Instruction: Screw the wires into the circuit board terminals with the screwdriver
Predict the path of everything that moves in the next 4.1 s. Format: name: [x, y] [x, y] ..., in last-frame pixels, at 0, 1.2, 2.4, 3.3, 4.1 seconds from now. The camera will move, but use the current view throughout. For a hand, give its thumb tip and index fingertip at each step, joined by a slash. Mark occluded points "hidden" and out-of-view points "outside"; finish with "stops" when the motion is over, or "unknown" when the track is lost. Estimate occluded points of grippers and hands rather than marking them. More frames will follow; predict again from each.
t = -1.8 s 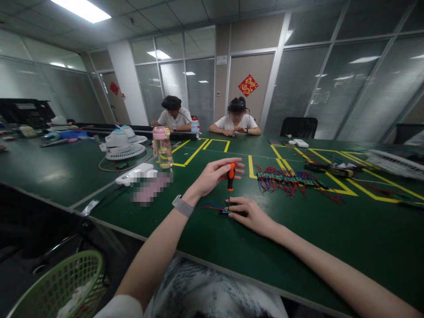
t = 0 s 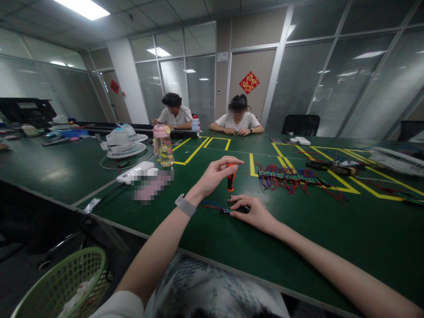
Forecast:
left hand: [237, 169]/[243, 164] [240, 166]/[241, 164] [242, 176]/[247, 163] [241, 170]/[244, 168] [233, 169]/[241, 160]

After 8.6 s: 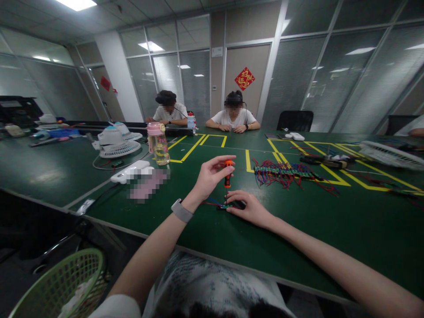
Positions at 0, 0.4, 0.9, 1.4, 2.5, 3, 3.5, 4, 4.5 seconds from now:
left hand: [233, 168]/[235, 157] [230, 166]/[232, 160] [229, 165]/[234, 158] [226, 163]/[233, 155] [227, 164]/[234, 155] [231, 168]/[232, 157] [226, 164]/[231, 156] [224, 162]/[231, 153] [227, 165]/[230, 154]

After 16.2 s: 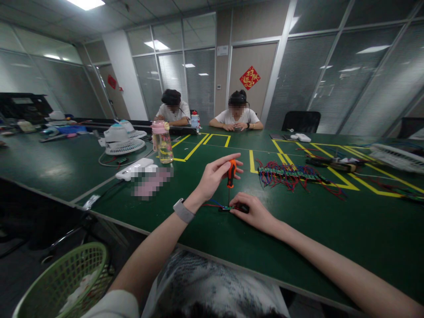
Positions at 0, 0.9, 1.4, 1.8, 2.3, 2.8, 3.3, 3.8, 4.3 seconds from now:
orange and black screwdriver: [231, 181] [231, 183] [226, 180] [222, 175] [212, 194] [215, 195] [214, 180] [212, 171] [215, 173]
small circuit board with red and blue wires: [225, 208] [226, 209] [224, 209] [225, 208] [230, 205] [233, 205] [236, 199] [234, 200] [294, 216]
left hand: [233, 164]/[241, 156] [238, 171]/[241, 160] [235, 167]/[233, 159] [223, 158]/[223, 149] [228, 209]/[230, 202] [227, 208]/[229, 205] [233, 188]/[233, 181] [225, 170]/[228, 171] [226, 174]/[228, 175]
right hand: [232, 210]/[231, 209] [234, 211]/[234, 211] [233, 211]/[229, 211] [234, 210]/[229, 212] [237, 208]/[232, 210] [236, 206]/[234, 209] [244, 198]/[243, 200] [237, 198]/[237, 200] [301, 221]/[302, 220]

